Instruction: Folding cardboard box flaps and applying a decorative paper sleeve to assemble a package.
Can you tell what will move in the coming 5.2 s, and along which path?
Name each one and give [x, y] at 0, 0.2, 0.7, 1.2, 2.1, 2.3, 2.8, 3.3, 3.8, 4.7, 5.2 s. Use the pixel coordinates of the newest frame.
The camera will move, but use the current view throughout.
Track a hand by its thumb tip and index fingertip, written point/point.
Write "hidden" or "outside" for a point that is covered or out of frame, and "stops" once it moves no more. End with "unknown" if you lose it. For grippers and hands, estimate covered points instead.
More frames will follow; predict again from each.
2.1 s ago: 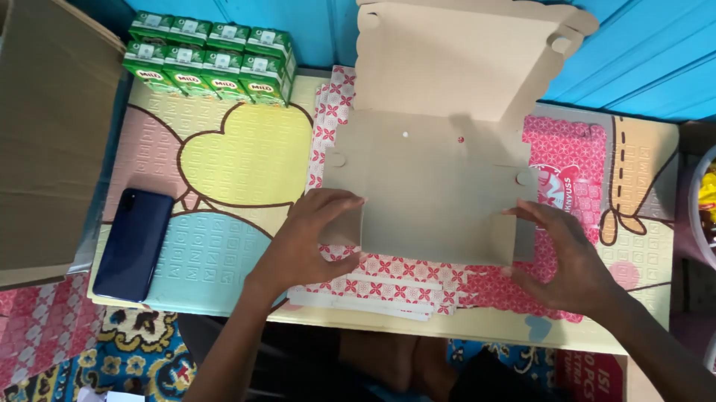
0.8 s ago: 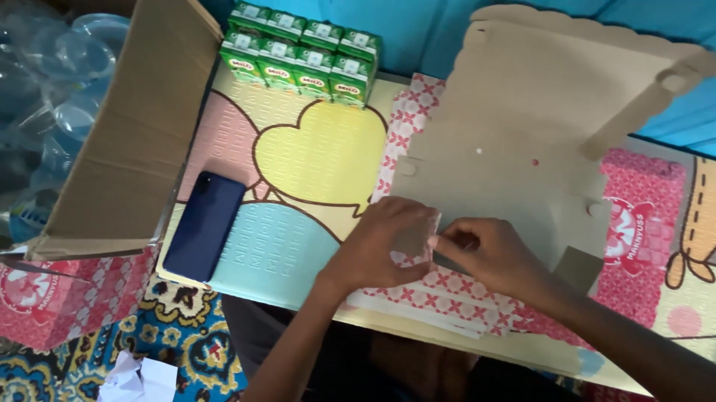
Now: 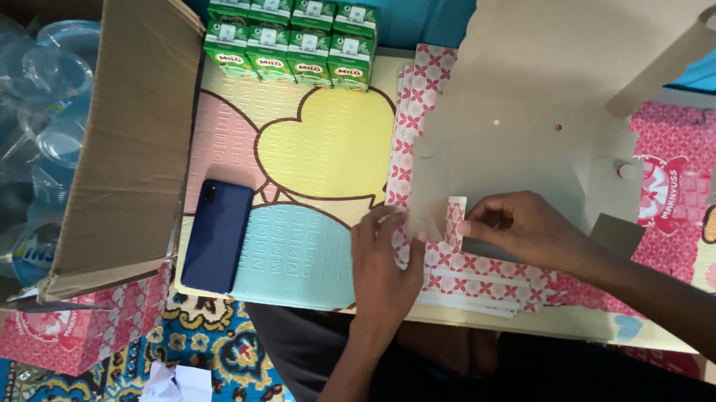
left hand: [420, 240]/[408, 217] [434, 237]/[421, 217] [440, 241]/[434, 225] [443, 240]/[438, 226] [456, 246]/[442, 229] [457, 246]/[442, 231] [457, 247]/[441, 229] [456, 248]/[443, 231] [448, 249]/[446, 234] [463, 258]/[451, 216] [455, 238]/[448, 194]
right hand: [464, 231]/[470, 239] [466, 228]/[472, 234] [466, 230]/[470, 238] [468, 230]/[471, 238] [475, 246]/[474, 243] [473, 251]/[471, 249] [473, 250]/[471, 246] [471, 253]/[468, 246] [475, 252]/[470, 245] [476, 247]/[466, 218] [520, 233]/[512, 209]

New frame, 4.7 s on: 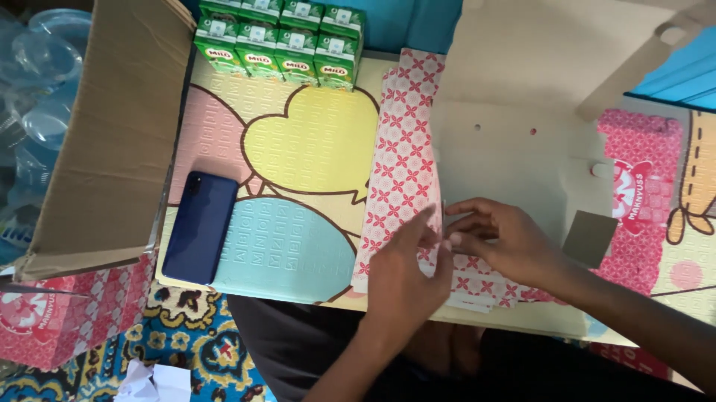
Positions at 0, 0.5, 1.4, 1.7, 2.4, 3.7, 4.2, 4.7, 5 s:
left hand: [442, 249]/[431, 209] [437, 232]/[430, 189] [443, 268]/[430, 238] [543, 287]/[554, 260] [606, 251]/[603, 230] [583, 246]/[584, 231] stops
right hand: [457, 241]/[448, 214] [498, 227]/[491, 204] [604, 236]/[608, 204] [667, 232]/[674, 214] [618, 249]/[611, 241] [587, 248]/[572, 263] [582, 248]/[565, 263] stops

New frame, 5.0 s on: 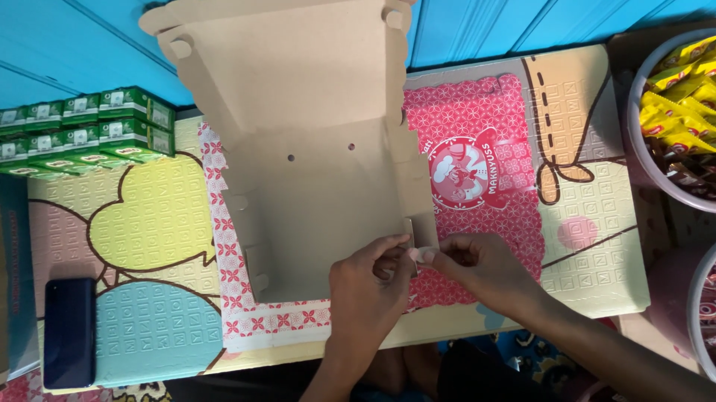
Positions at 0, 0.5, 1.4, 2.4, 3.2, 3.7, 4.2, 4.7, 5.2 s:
pink patterned cardboard box with brown interior: [322, 154] [321, 154] [322, 155] [318, 155] [315, 155] [315, 157] [308, 164] [326, 154] [331, 156]
left hand: [411, 260]/[407, 240] [405, 268]/[408, 242] [404, 268]/[406, 239] [405, 267]/[405, 238] [409, 275]/[406, 251] [292, 287]/[252, 255] [273, 299]/[234, 251] [276, 287]/[232, 234] [277, 286]/[248, 222]
right hand: [423, 259]/[430, 277] [428, 259]/[428, 271] [428, 262]/[427, 270] [434, 259]/[429, 268] [434, 266]/[424, 272] [410, 263]/[428, 199] [376, 270]/[386, 200] [421, 261]/[429, 189] [421, 265]/[417, 184]

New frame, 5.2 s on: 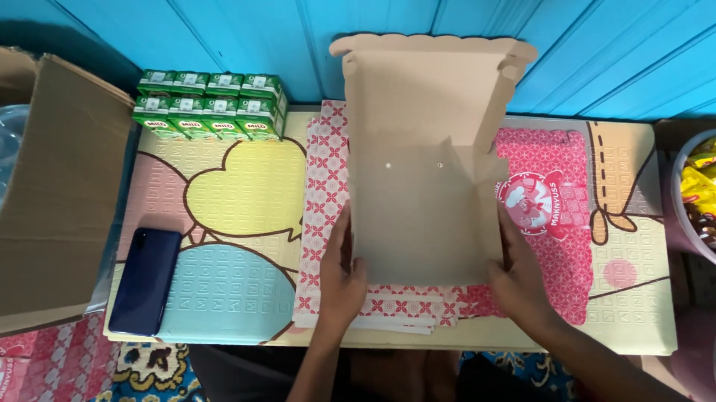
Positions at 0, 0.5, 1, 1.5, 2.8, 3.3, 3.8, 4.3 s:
left hand: [358, 266]/[350, 204] [365, 250]/[344, 188] [363, 248]/[348, 195] [356, 242]/[363, 185] [366, 200]/[320, 172] [358, 210]/[336, 168] [358, 202]/[349, 161] [353, 194]/[355, 170]
right hand: [491, 270]/[498, 200] [479, 250]/[495, 194] [482, 241]/[494, 193] [492, 240]/[488, 188] [484, 209]/[529, 169] [498, 216]/[513, 164] [498, 216]/[497, 162] [501, 216]/[494, 170]

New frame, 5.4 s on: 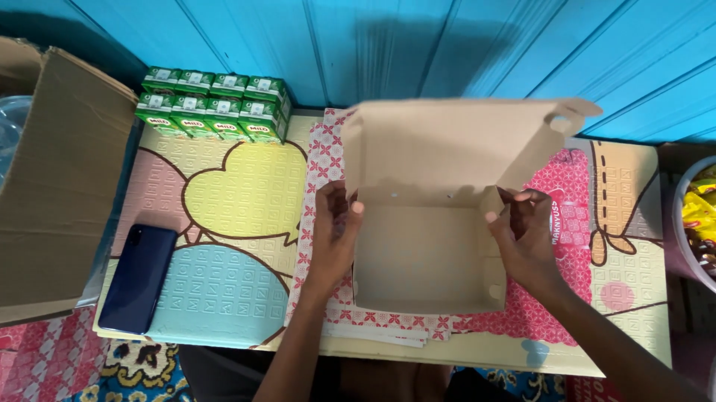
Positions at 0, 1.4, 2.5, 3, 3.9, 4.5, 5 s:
pink patterned cardboard box with brown interior: [427, 203] [430, 246] [429, 246] [429, 242] [429, 251] [429, 249] [445, 256]
left hand: [362, 205]/[348, 182] [353, 207]/[370, 198] [360, 225]/[368, 202] [356, 214]/[368, 201] [357, 215]/[367, 201] [361, 223]/[368, 203] [360, 256]/[360, 232]
right hand: [490, 217]/[517, 199] [507, 225]/[488, 226] [405, 349]/[414, 296] [394, 360]/[389, 317] [416, 348]/[415, 308] [411, 343]/[410, 291] [407, 272]/[405, 273]

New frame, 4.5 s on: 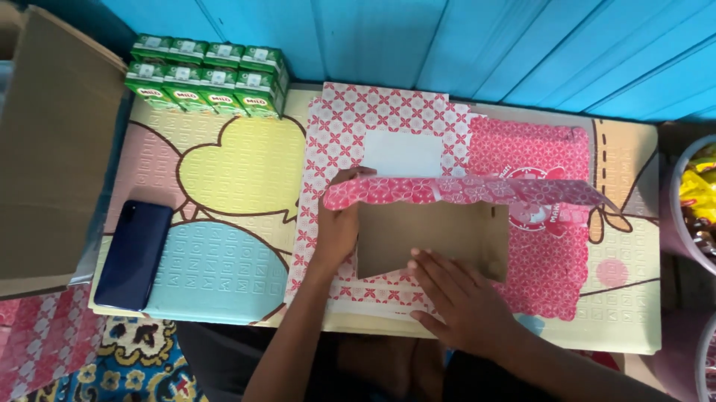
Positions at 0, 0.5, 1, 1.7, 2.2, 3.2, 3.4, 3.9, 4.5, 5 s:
pink patterned cardboard box with brown interior: [434, 221] [451, 227] [447, 212] [453, 226] [454, 219] [461, 215] [461, 215] [462, 218] [463, 219] [453, 219]
left hand: [365, 194]/[372, 174] [364, 227]/[364, 202] [368, 232]/[344, 204] [371, 239]/[350, 212] [366, 237]/[351, 219] stops
right hand: [413, 313]/[414, 262] [413, 242]/[410, 244] [380, 212]/[399, 224] [368, 234]/[394, 218] [388, 223]/[409, 208] [428, 229]/[441, 214] [428, 231]/[441, 215] [429, 233]/[443, 216] [430, 234]/[443, 215] [394, 223]/[414, 200]

